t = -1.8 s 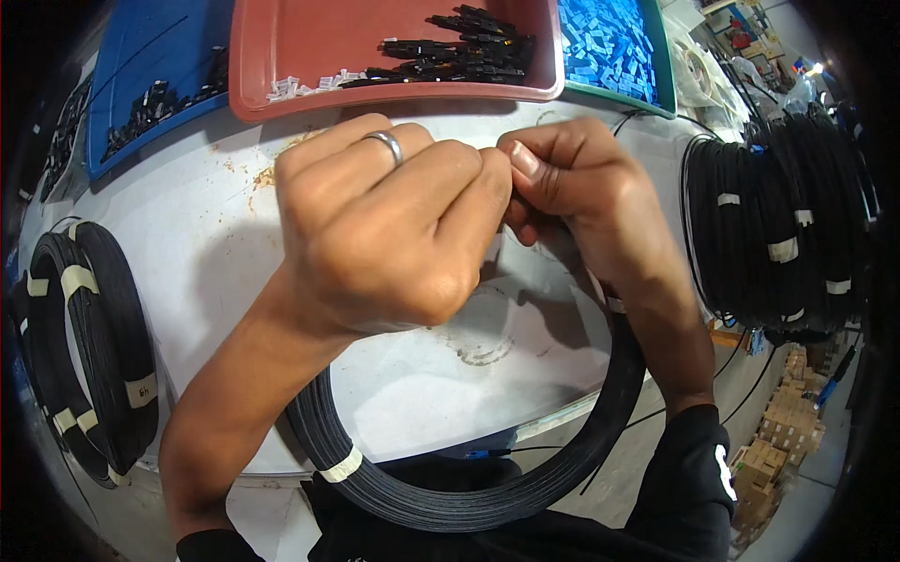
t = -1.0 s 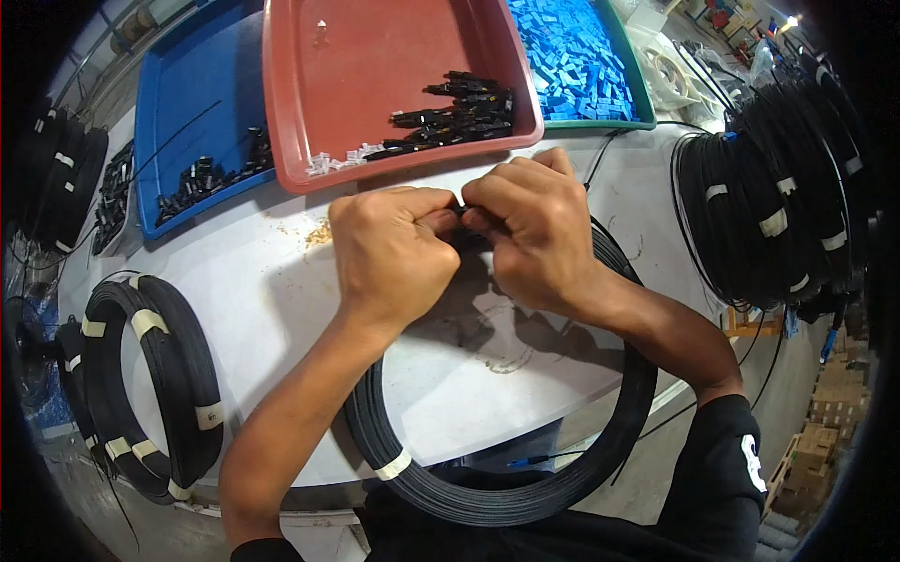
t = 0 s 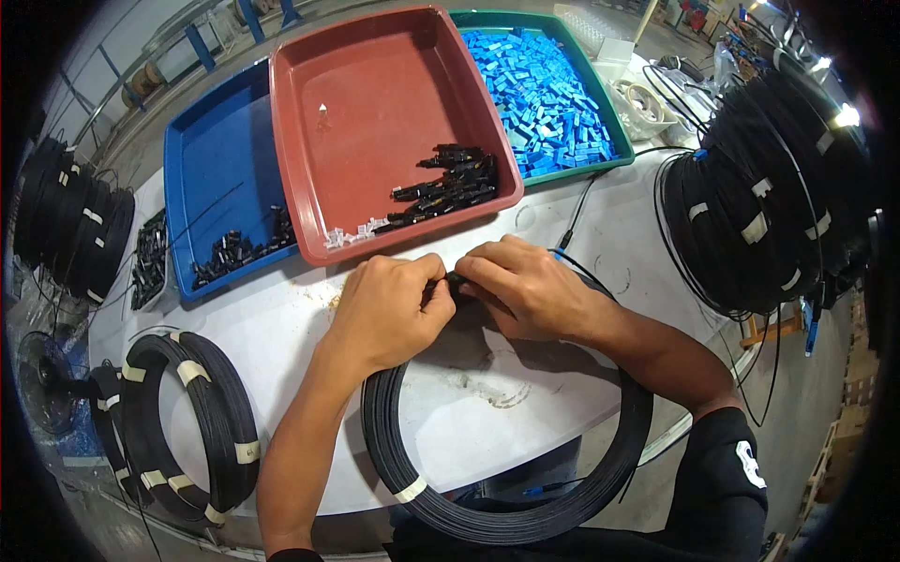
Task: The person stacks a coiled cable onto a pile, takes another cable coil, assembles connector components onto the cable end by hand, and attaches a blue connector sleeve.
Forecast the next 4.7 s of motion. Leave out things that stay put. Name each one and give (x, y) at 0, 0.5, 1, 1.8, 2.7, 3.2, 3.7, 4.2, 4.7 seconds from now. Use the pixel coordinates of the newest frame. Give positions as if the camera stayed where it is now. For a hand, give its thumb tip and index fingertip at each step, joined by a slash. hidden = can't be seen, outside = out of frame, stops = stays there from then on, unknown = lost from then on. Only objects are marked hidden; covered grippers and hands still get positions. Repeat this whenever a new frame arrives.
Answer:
black cable connector: (453, 280) (454, 279) (457, 278) (455, 290) (453, 291) (450, 296) (457, 279) (460, 250) (465, 278)
left hand: (442, 285)/(427, 288) (445, 284)/(431, 305) (449, 284)/(428, 314) (443, 292)/(426, 315) (432, 277)/(430, 318) (438, 292)/(428, 316) (436, 272)/(426, 303) (446, 250)/(442, 265) (453, 273)/(440, 290)
right hand: (475, 293)/(468, 276) (481, 301)/(469, 277) (480, 293)/(494, 282) (474, 305)/(481, 287) (484, 300)/(485, 279) (476, 305)/(476, 294) (488, 282)/(475, 260) (485, 258)/(481, 244) (476, 286)/(483, 276)

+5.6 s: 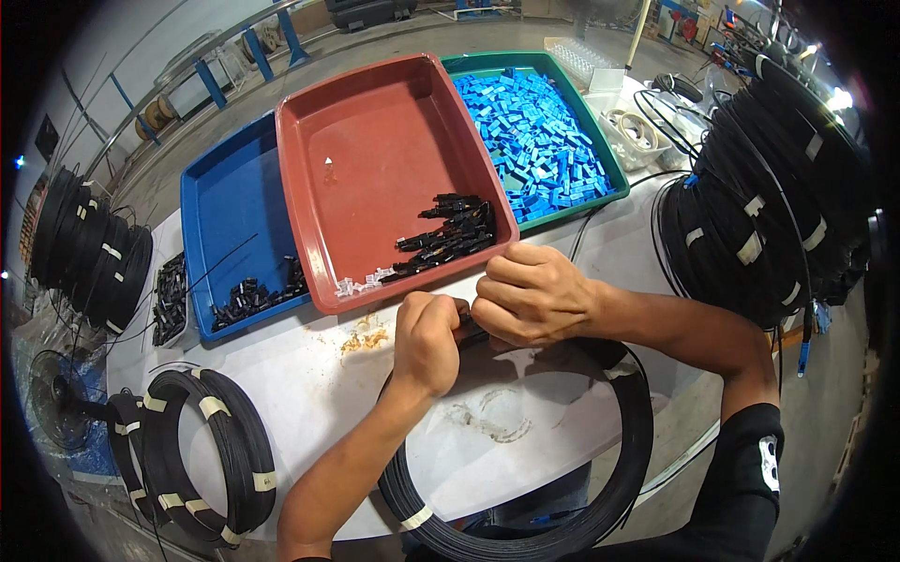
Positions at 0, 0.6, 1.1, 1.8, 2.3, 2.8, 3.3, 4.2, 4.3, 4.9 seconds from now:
left hand: (455, 314)/(451, 323) (460, 311)/(451, 339) (454, 297)/(446, 340) (467, 321)/(457, 329) (464, 321)/(447, 335) (454, 287)/(444, 322) (464, 319)/(453, 337) (442, 288)/(447, 317) (442, 287)/(440, 318) (465, 314)/(458, 332)
right hand: (495, 326)/(505, 310) (499, 328)/(502, 325) (498, 309)/(489, 294) (500, 340)/(498, 315) (505, 327)/(499, 316) (508, 305)/(496, 290) (502, 332)/(503, 311) (495, 310)/(488, 289) (493, 307)/(483, 285) (506, 339)/(509, 313)

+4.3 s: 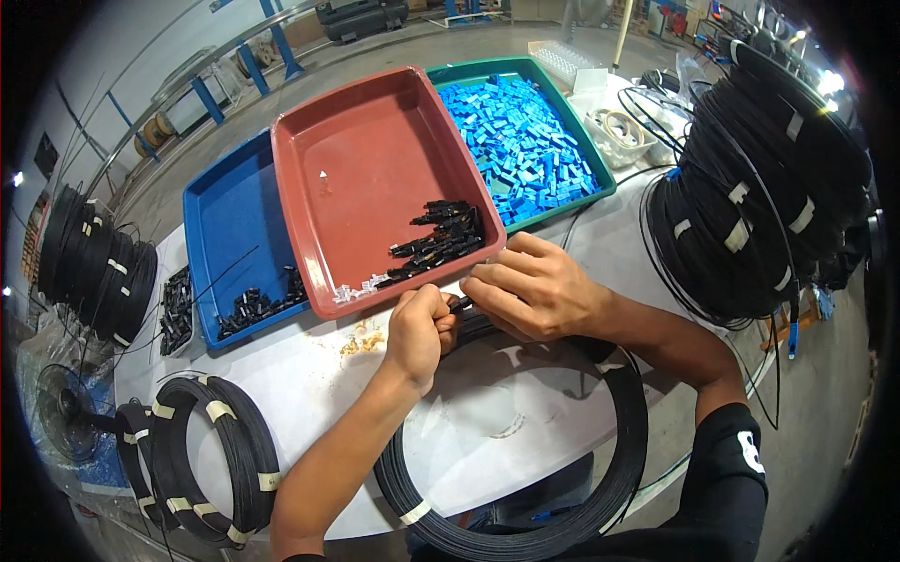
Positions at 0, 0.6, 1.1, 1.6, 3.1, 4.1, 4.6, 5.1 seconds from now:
black cable connector: (460, 303) (471, 323) (472, 310) (476, 315) (463, 316) (435, 323) (449, 328) (446, 333)
left hand: (433, 290)/(431, 320) (457, 316)/(451, 333) (467, 315)/(460, 321) (460, 319)/(450, 336) (455, 312)/(452, 322) (440, 332)/(436, 312) (423, 336)/(432, 334) (438, 335)/(434, 325)
right hand: (482, 307)/(471, 286) (497, 338)/(497, 312) (486, 326)/(482, 314) (497, 324)/(492, 306) (482, 325)/(468, 310) (473, 319)/(453, 305) (456, 331)/(448, 320) (467, 340)/(455, 324)

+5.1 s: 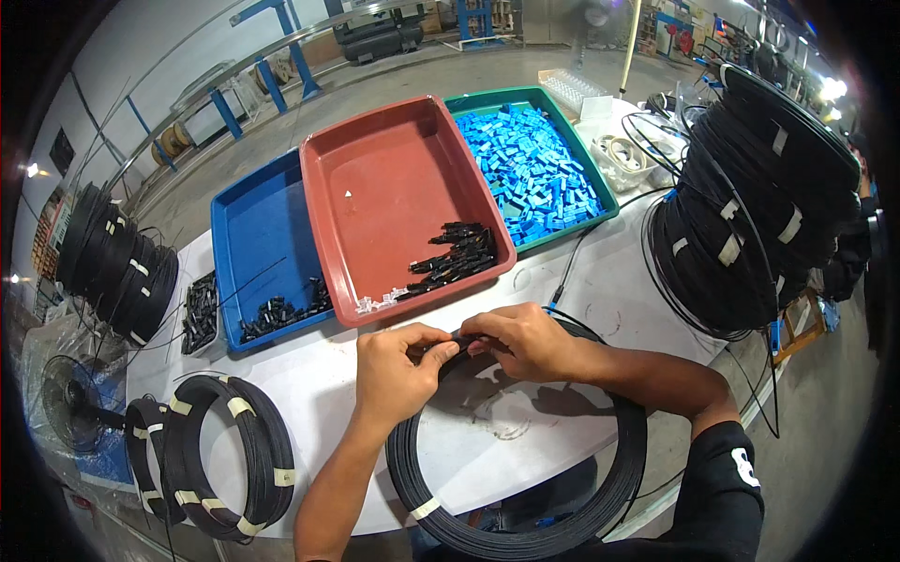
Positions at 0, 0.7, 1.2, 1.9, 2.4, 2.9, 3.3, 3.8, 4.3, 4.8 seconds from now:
black cable coil: (516, 438) (515, 436) (515, 435) (515, 438) (514, 437) (514, 438) (514, 436) (523, 435) (530, 430) (541, 429)
black cable connector: (458, 341) (456, 335) (447, 290) (447, 304) (450, 304) (446, 309) (447, 308) (528, 213) (581, 202) (562, 203)
small white dust cap: hidden hidden hidden (374, 277) (427, 304) (426, 311) (428, 309) (525, 188) (582, 177) (556, 182)
left hand: (451, 343)/(448, 334) (451, 341)/(450, 326) (394, 296)/(393, 281) (391, 283)/(385, 280) (420, 305)/(410, 295) (413, 306)/(415, 303) (408, 304)/(419, 295) (483, 210)/(480, 214) (534, 211)/(528, 197) (528, 214)/(525, 209)
right hand: (478, 349)/(467, 334) (467, 330)/(456, 316) (474, 286)/(460, 284) (465, 306)/(460, 303) (468, 304)/(458, 295) (467, 314)/(462, 304) (469, 311)/(462, 304) (533, 222)/(523, 210) (585, 210)/(578, 200) (569, 217)/(556, 206)

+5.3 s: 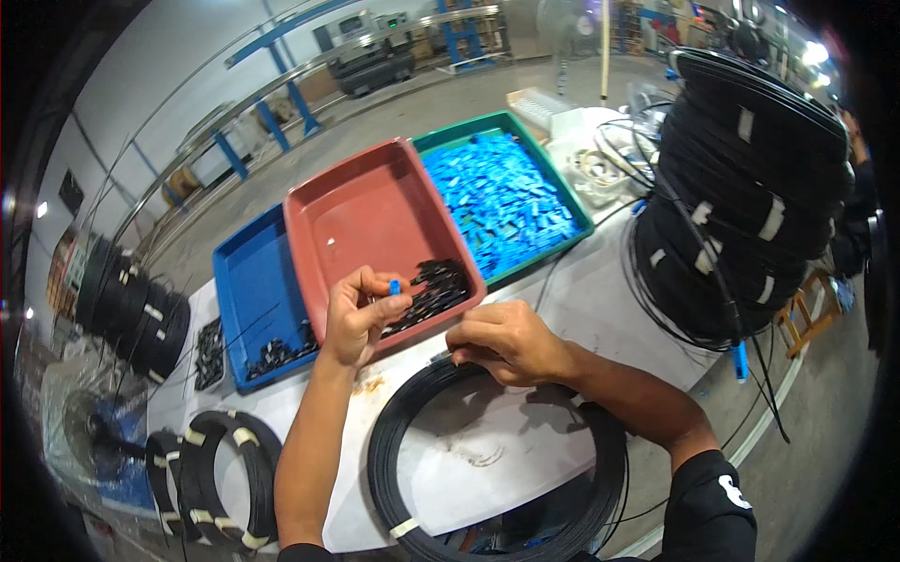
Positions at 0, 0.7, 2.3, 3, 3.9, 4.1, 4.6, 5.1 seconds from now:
blue connector sleeve: (395, 288) (378, 348) (407, 353) (429, 353) (403, 356) (400, 357) (427, 361) (417, 362)
left hand: (401, 303)/(383, 295) (369, 352)/(379, 335) (389, 359)/(405, 346) (419, 357)/(426, 343) (402, 365)/(392, 349) (402, 365)/(375, 329) (424, 371)/(384, 328) (424, 367)/(401, 338)
right hand: (457, 359)/(455, 344) (447, 372)/(443, 358) (446, 358)/(445, 345) stops

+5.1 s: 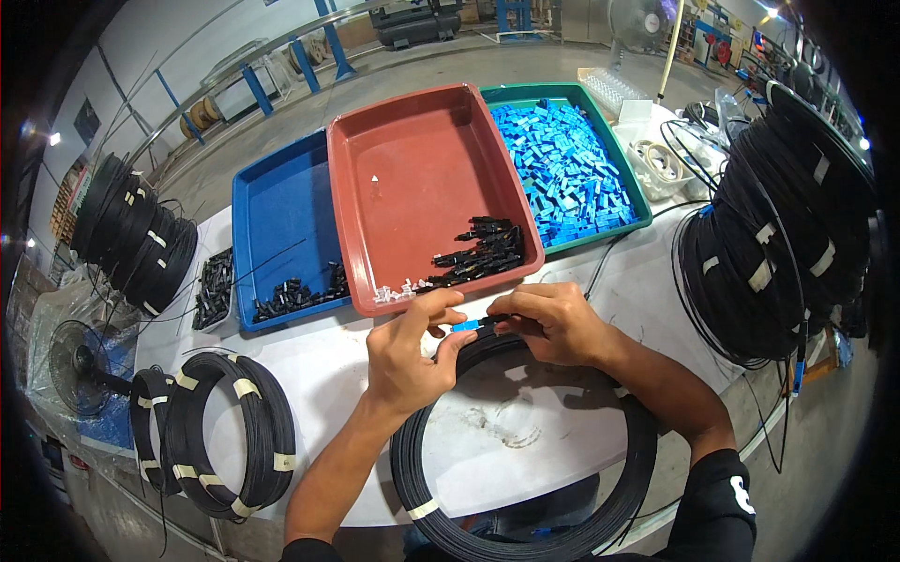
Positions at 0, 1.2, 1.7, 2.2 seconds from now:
blue connector sleeve: (465, 326) (477, 325) (457, 320) (453, 301)
left hand: (470, 332)/(454, 297) (466, 323)/(457, 316) (468, 336)/(436, 290) (426, 401)/(420, 335)
right hand: (504, 324)/(495, 314) (513, 323)/(511, 314) (502, 330)/(479, 306) (614, 402)/(637, 353)

